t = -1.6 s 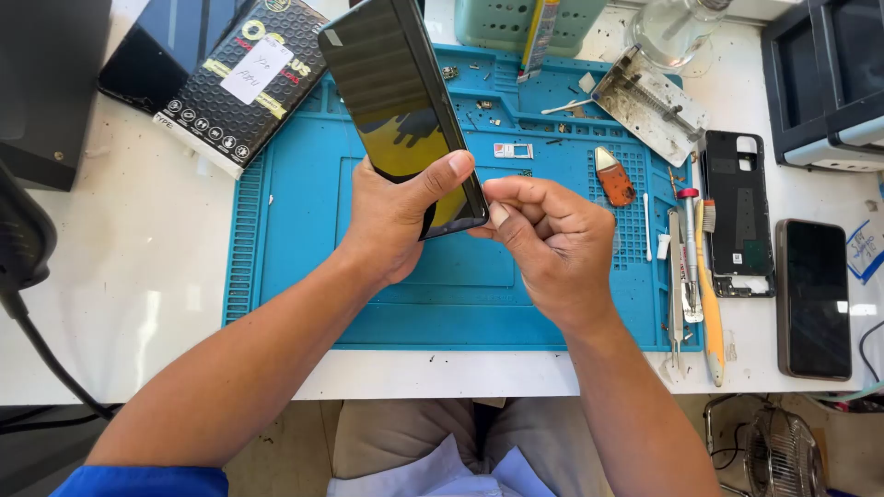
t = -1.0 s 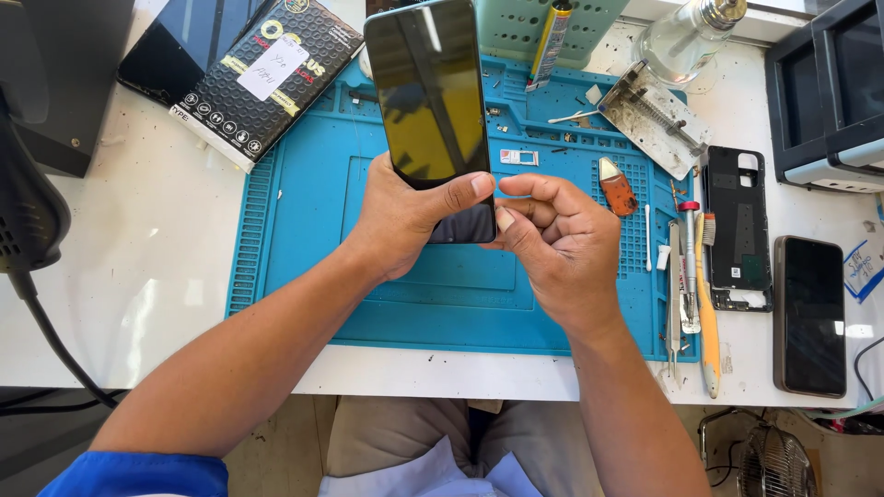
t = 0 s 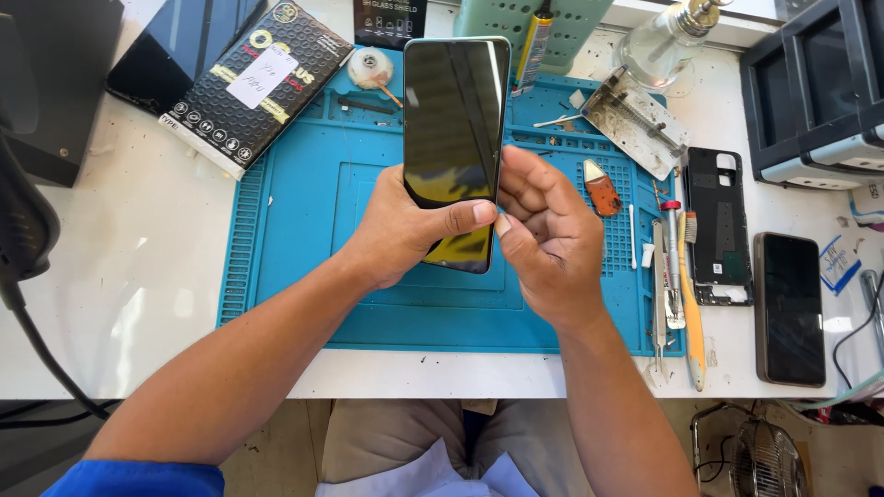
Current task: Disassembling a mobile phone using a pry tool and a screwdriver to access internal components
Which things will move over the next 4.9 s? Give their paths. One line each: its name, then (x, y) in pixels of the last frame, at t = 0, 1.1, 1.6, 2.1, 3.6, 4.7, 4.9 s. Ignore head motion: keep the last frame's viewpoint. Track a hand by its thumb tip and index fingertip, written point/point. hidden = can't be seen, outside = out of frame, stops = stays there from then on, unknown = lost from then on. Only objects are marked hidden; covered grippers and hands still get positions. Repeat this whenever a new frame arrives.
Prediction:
smartphone with light blue frame: (453, 152) (479, 165) (480, 179) (487, 187) (496, 205) (502, 227) (516, 265)
left hand: (493, 212)/(484, 186) (521, 238)/(513, 206) (512, 246)/(504, 215) (517, 254)/(511, 228) (514, 276)/(508, 245) (505, 300)/(500, 265) (483, 338)/(489, 298)
right hand: (502, 214)/(510, 148) (527, 208)/(540, 130) (536, 204)/(543, 134) (542, 201)/(549, 150) (562, 198)/(588, 136) (597, 175)/(590, 157) (542, 208)/(531, 191)

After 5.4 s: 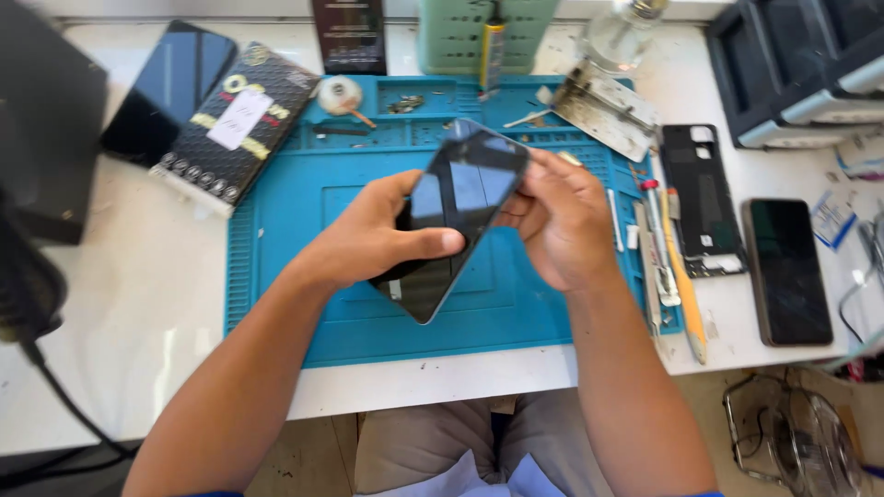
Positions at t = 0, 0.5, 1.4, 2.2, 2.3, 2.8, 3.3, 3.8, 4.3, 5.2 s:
smartphone with light blue frame: (450, 221) (428, 203) (443, 222) (444, 227) (444, 228) (445, 229) (447, 230) (449, 233) (446, 236) (423, 219)
flat metal pry tool with red and white label: (662, 262) (662, 262) (655, 261) (656, 257) (656, 256) (663, 253) (667, 254) (670, 257) (675, 257) (607, 301)
left hand: (463, 243)/(454, 214) (434, 194)/(433, 197) (452, 220)/(450, 209) (457, 225)/(454, 221) (458, 226)/(453, 222) (459, 226)/(456, 220) (461, 227)/(459, 219) (471, 237)/(454, 241) (475, 239)/(455, 243) (434, 213)/(434, 202)
right hand: (531, 171)/(505, 154) (530, 169)/(516, 167) (666, 308)/(675, 295) (663, 304)/(680, 298) (667, 305)/(690, 301) (670, 304)/(682, 317) (683, 287)/(671, 288) (674, 289)/(673, 294) (679, 293)/(688, 283) (625, 302)/(628, 308)

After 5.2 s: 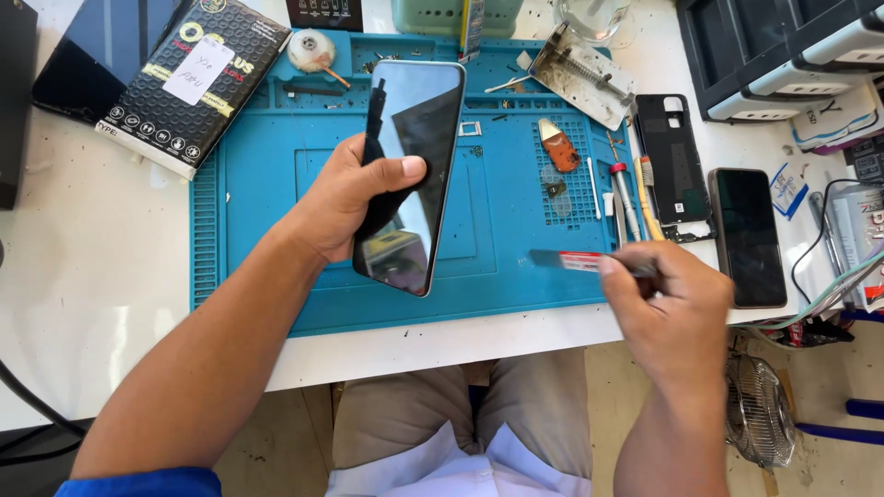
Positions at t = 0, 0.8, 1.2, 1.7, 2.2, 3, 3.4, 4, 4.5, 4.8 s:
smartphone with light blue frame: (410, 177) (413, 219) (405, 211) (412, 211) (412, 211) (410, 217) (415, 218) (414, 215) (412, 227) (410, 231)
flat metal pry tool with red and white label: (591, 262) (604, 215) (563, 82) (572, 103) (573, 107) (517, 143) (587, 100) (575, 108) (568, 109) (549, 134)
left hand: (423, 169)/(421, 160) (442, 196)/(431, 182) (423, 165)/(430, 144) (437, 180)/(440, 158) (442, 183)/(443, 153) (449, 186)/(444, 166) (447, 191)/(449, 164) (443, 188)/(447, 157) (451, 206)/(446, 180) (454, 203)/(450, 182)
right hand: (610, 261)/(611, 268) (527, 214)/(530, 199) (493, 95)/(503, 87) (502, 121)/(510, 112) (491, 120)/(503, 121) (472, 134)/(477, 145) (514, 117)/(517, 111) (494, 126)/(502, 129) (483, 148)/(493, 162) (481, 155)/(493, 163)

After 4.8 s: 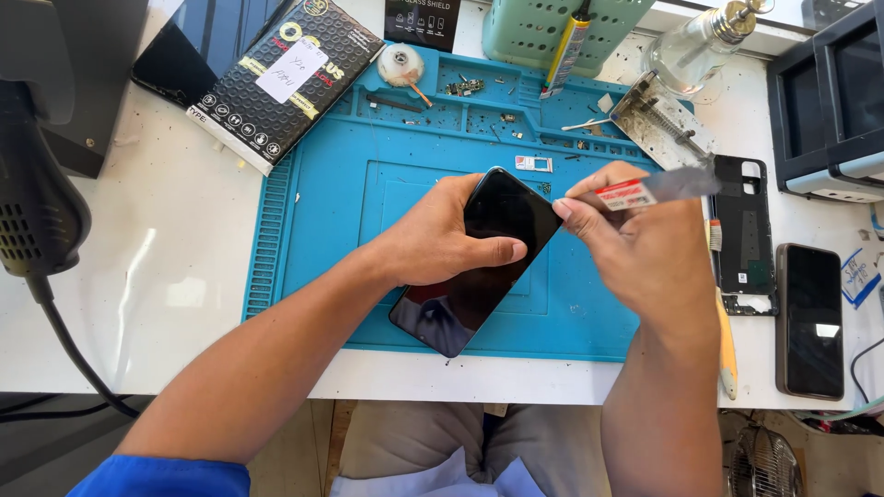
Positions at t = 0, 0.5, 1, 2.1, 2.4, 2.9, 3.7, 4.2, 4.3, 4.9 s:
smartphone with light blue frame: (475, 262) (478, 262) (479, 275) (475, 190) (494, 170) (488, 191) (483, 193) (482, 195) (483, 195) (482, 208)
flat metal pry tool with red and white label: (638, 191) (638, 191) (663, 172) (697, 201) (695, 190) (668, 182) (648, 188) (647, 186) (646, 186) (631, 196)
left hand: (527, 244)/(522, 219) (532, 241)/(523, 217) (529, 269)/(527, 232) (507, 253)/(470, 111) (522, 218)/(477, 88) (522, 237)/(504, 120) (520, 232)/(502, 128) (519, 234)/(503, 132) (521, 236)/(503, 133) (520, 245)/(507, 144)
right hand: (561, 199)/(571, 209) (561, 193)/(570, 206) (565, 207)/(577, 223) (610, 190)/(609, 182) (612, 180)/(603, 173) (588, 182)/(585, 182) (568, 174)/(566, 166) (569, 173)/(561, 164) stops

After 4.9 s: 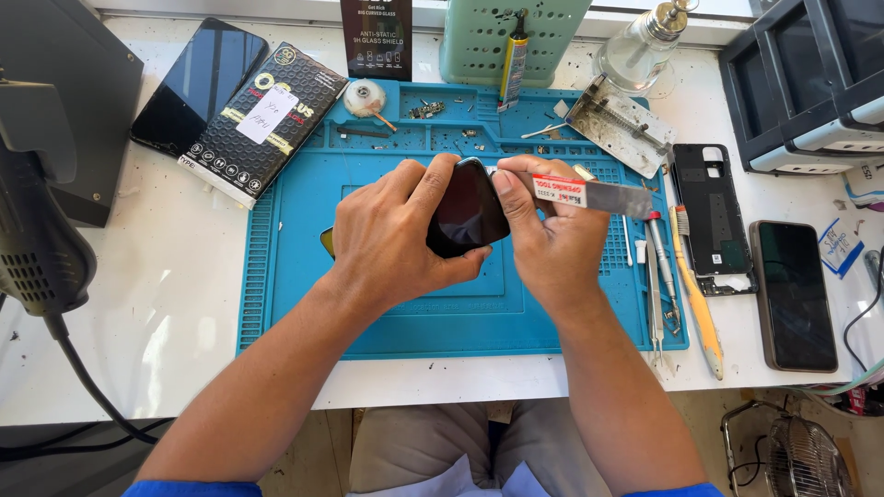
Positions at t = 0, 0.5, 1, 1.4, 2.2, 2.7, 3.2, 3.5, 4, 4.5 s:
smartphone with light blue frame: (442, 218) (446, 224) (448, 225) (449, 231) (444, 235) (445, 239) (437, 248) (435, 248) (441, 255) (444, 256)
flat metal pry tool with red and white label: (569, 192) (504, 204) (567, 176) (590, 170) (599, 170) (587, 168) (573, 175) (528, 211) (563, 175) (589, 165)
left hand: (483, 248)/(455, 158) (478, 236)/(452, 165) (483, 253)/(457, 178) (488, 267)/(466, 180) (476, 269)/(470, 193) (480, 272)/(474, 197) (460, 278)/(472, 205) (459, 284)/(468, 208) (469, 293)/(474, 218) (478, 285)/(483, 213)
right hand: (504, 177)/(502, 167) (486, 180)/(485, 166) (499, 180)/(490, 177) (509, 189)/(502, 196) (527, 188)/(523, 194) (511, 186)/(512, 195) (497, 202)/(506, 206) (487, 206)/(489, 210) (496, 209)/(500, 208) (520, 196)/(521, 200)

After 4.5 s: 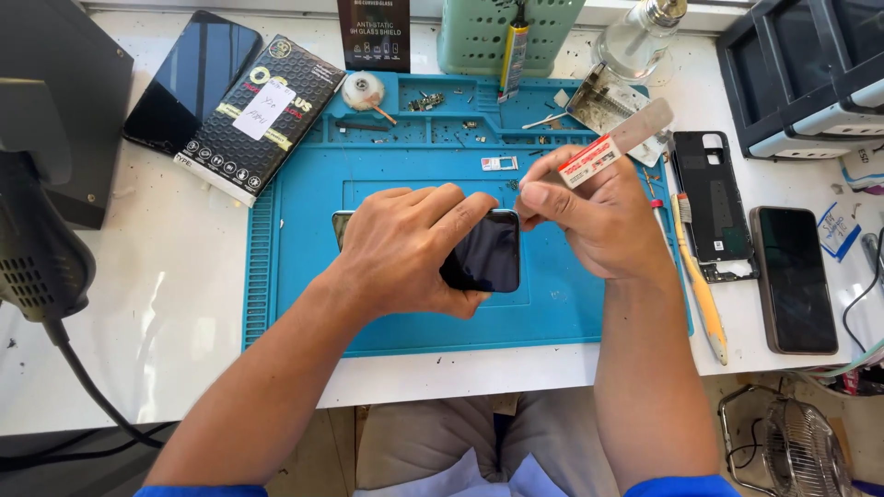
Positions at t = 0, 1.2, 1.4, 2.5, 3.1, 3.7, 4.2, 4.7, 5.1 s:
smartphone with light blue frame: (450, 251) (448, 248) (445, 249) (450, 259) (450, 257) (452, 262) (454, 270) (454, 270) (448, 262)
flat metal pry tool with red and white label: (595, 156) (593, 160) (585, 165) (521, 209) (508, 217) (530, 193) (557, 178) (544, 193) (504, 228)
left hand: (484, 279)/(489, 206) (480, 281)/(482, 203) (478, 286)/(478, 207) (465, 305)/(476, 221) (470, 304)/(471, 214) (466, 305)/(478, 223) (468, 306)/(488, 232) (470, 307)/(492, 230) (467, 311)/(486, 176)
right hand: (527, 189)/(526, 193) (512, 196)/(518, 202) (504, 196)/(510, 204) (490, 214)/(487, 216) (491, 209)/(485, 207) (491, 213)/(499, 214) (500, 231)/(502, 228) (493, 231)/(497, 233) (489, 228)/(503, 231)

